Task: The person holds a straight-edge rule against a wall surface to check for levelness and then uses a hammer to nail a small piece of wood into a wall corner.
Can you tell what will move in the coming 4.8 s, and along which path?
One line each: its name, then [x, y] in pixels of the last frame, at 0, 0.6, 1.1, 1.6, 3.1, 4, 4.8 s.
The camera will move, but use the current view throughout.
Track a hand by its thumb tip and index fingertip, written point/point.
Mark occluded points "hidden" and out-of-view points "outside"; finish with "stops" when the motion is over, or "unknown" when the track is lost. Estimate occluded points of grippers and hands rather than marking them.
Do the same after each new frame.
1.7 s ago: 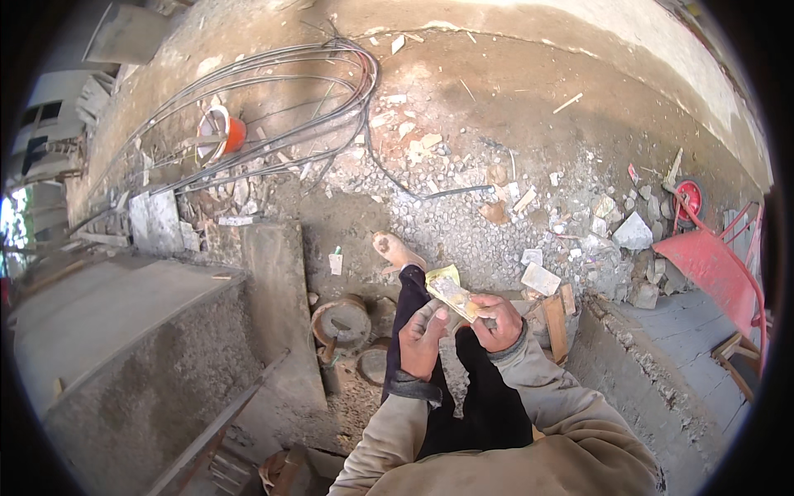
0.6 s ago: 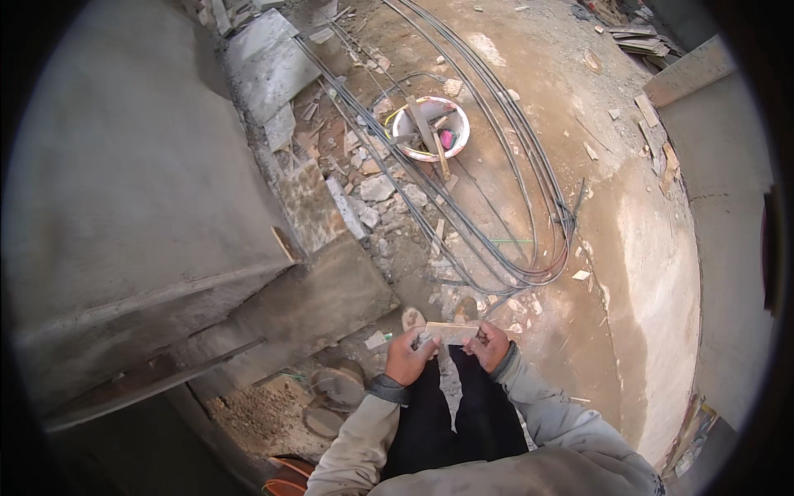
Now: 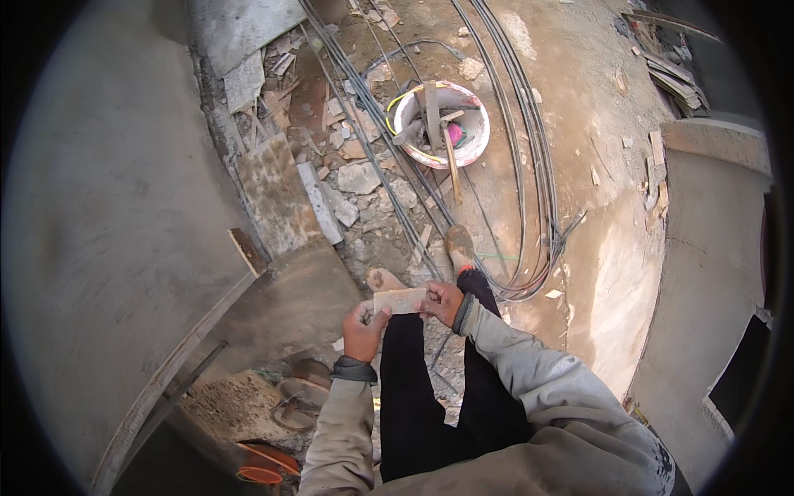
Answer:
small plywood piece with yellow patch: [399, 301] [423, 246] [366, 208] [371, 167] [369, 188] stops
claw hammer with wooden handle: [452, 165] [452, 165] [460, 155] [406, 169] [450, 186] stops
long wooden batten: [432, 114] [432, 114] [432, 114] [432, 114] [432, 114] [429, 151] [426, 151]
flat worn wooden strip: [452, 117] [452, 117] [452, 117] [452, 117] [450, 116] [453, 99] [444, 104]
left hand: [386, 306]/[387, 309] [415, 243]/[417, 257] [365, 218]/[368, 217] [374, 176]/[377, 172] [423, 155]/[411, 147] [429, 161]/[407, 153] [429, 161]/[409, 156]
right hand: [415, 306]/[417, 301] [428, 254]/[444, 249] [462, 183]/[464, 177] [424, 185]/[427, 177] [455, 116]/[452, 108] [472, 97]/[467, 87] [447, 130]/[444, 121]

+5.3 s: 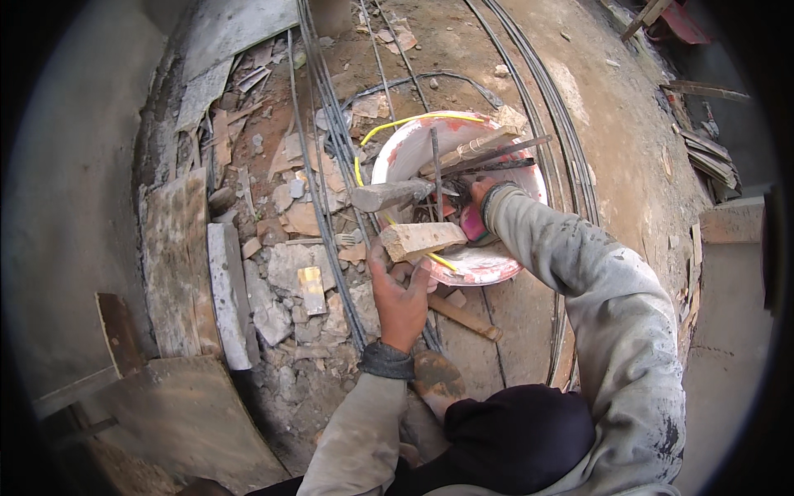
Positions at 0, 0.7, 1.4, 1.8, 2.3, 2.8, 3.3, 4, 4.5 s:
left hand: [425, 261]/[394, 243] [428, 266]/[391, 241] [429, 267]/[388, 240] [430, 264]/[387, 240] [429, 262]/[387, 236] [427, 265]/[389, 238] [428, 265]/[391, 240] [428, 265]/[391, 245] [459, 298]/[448, 277]
right hand: [476, 199]/[476, 198] [465, 200]/[466, 201] [463, 198]/[465, 198] [466, 194]/[468, 194] [470, 193]/[472, 192] [472, 190]/[475, 190] [470, 192]/[473, 192] [493, 198]/[497, 199] [469, 289]/[466, 293]

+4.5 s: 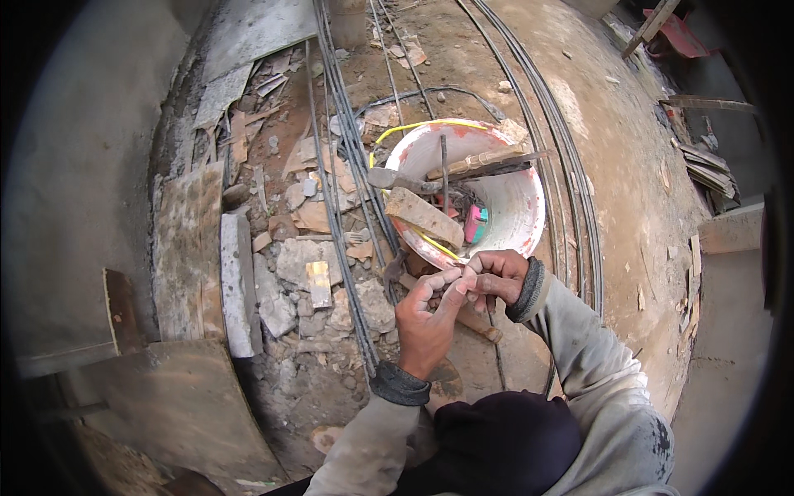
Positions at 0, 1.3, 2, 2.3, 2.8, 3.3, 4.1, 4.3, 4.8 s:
small plywood piece with yellow patch: [319, 284] [319, 284] [319, 284] [319, 284] [319, 284] [319, 284] [319, 284] [319, 284] [304, 273]
claw hammer with wooden handle: [466, 317] [466, 317] [466, 317] [421, 288] [443, 305] [364, 294] [365, 292] [372, 287] [390, 275]
small metal nail: hidden hidden [460, 279] [418, 315] hidden hidden hidden hidden hidden
left hand: [462, 287]/[452, 268] [442, 270]/[432, 269] [449, 296]/[445, 275] [413, 320]/[410, 315] [317, 278]/[314, 277] [323, 288]/[318, 284] [326, 288]/[322, 285] [326, 289]/[322, 285] [308, 282]/[302, 279]
right hand: [472, 281]/[468, 285] [471, 197]/[472, 196] [470, 277]/[468, 267] [448, 317]/[453, 297] [465, 353]/[457, 341] [380, 321]/[393, 312] [381, 317]/[394, 310] [384, 322]/[392, 313] [403, 311]/[410, 317]

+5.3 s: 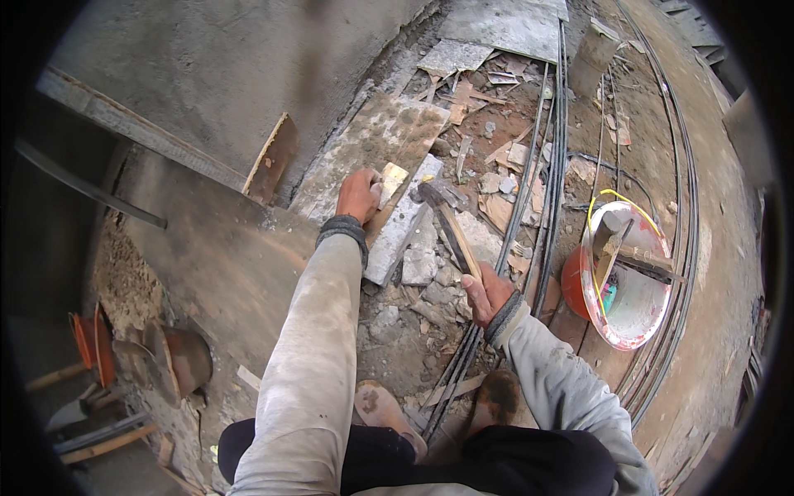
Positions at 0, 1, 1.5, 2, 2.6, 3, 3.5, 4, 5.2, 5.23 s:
small plywood piece with yellow patch: [390, 182] [401, 183] [397, 188] [391, 184] [396, 188] [363, 170] [204, 77] [116, 74] stops
claw hammer with wooden handle: [457, 238] [427, 200] [423, 200] [433, 190] [430, 165] [406, 132] [264, 2] outside [222, 99] [201, 97]
left hand: [382, 185]/[377, 183] [398, 192]/[395, 183] [395, 204]/[382, 191] [390, 206]/[378, 193] [399, 206]/[377, 196] [364, 176]/[353, 176] [181, 113]/[176, 113] [105, 100]/[99, 109] [113, 82]/[95, 105] [112, 84]/[95, 106]
right hand: [466, 276]/[472, 268] [432, 218]/[452, 235] [430, 222]/[443, 238] [441, 216]/[451, 235] [425, 195]/[432, 198] [391, 180]/[400, 165] [236, 65]/[258, 43] [147, 58]/[170, 34] [199, 135]/[214, 132] [200, 135]/[214, 132]

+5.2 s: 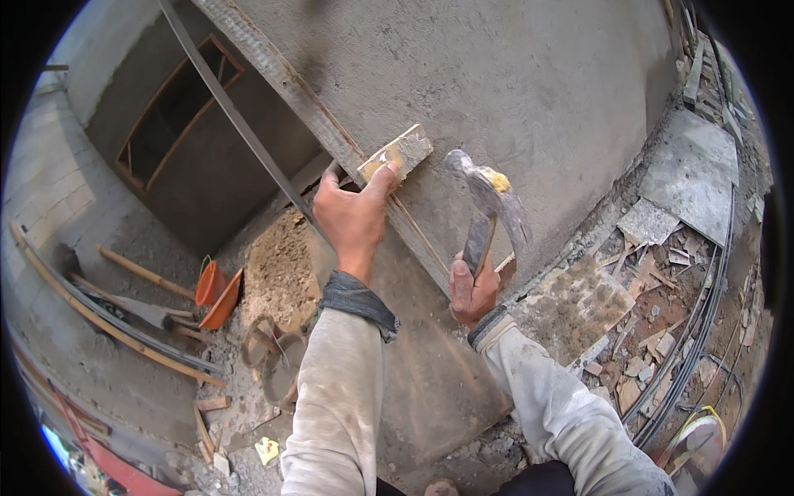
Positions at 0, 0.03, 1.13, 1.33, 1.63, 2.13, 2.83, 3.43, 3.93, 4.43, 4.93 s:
claw hammer with wooden handle: [479, 236] [461, 222] [514, 271] [492, 245] [510, 264] [509, 252] [503, 240] [457, 209] [463, 199] [511, 270] [446, 233]
left hand: [388, 168]/[355, 168] [386, 168]/[355, 169] [389, 168]/[349, 171] [383, 166]/[357, 174] [388, 166]/[359, 172] [391, 169]/[346, 168] [389, 167]/[360, 170] [387, 165]/[358, 170] [391, 163]/[357, 165] [385, 158]/[345, 184] [386, 155]/[346, 187]
right hand: [451, 258]/[459, 254] [451, 257]/[459, 254] [464, 275]/[459, 274] [456, 264]/[456, 267] [461, 266]/[461, 264] [458, 257]/[464, 257] [463, 258]/[468, 259] [453, 250]/[465, 245] [458, 238]/[472, 232] [477, 306]/[462, 301] [461, 286]/[454, 285]

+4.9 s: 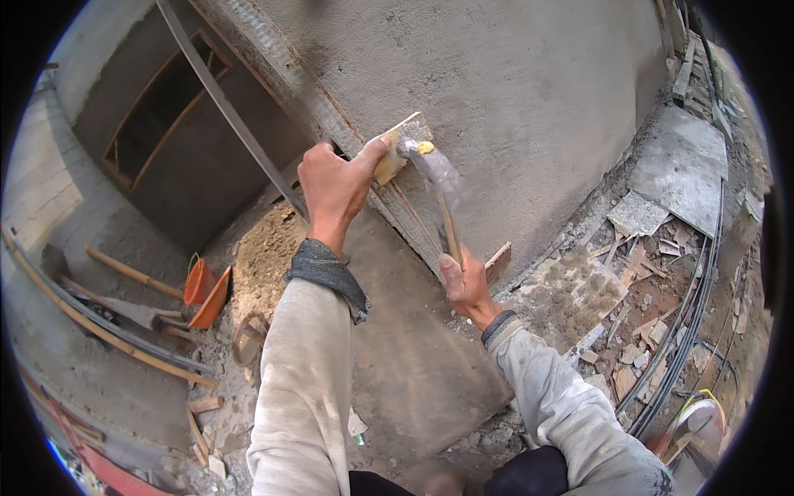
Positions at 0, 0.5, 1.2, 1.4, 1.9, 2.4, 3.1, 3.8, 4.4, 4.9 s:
claw hammer with wooden handle: [447, 221] [545, 283] [514, 249] [526, 246] [487, 208] [499, 299] [466, 242] [468, 245] [523, 348] [482, 392]
left hand: [388, 141]/[347, 173] [386, 145]/[344, 177] [390, 143]/[349, 174] [389, 144]/[350, 173] [390, 141]/[350, 171] [366, 134]/[330, 138] [346, 119]/[338, 127] [341, 122]/[336, 128] [356, 152]/[353, 155] [420, 322]/[416, 320]
right hand: [463, 274]/[455, 274] [483, 279]/[462, 271] [488, 276]/[467, 269] [483, 270]/[466, 269] [468, 245]/[459, 263] [506, 320]/[501, 324] [471, 257]/[471, 213] [471, 263]/[472, 218] [521, 368]/[514, 345] [504, 406]/[494, 383]

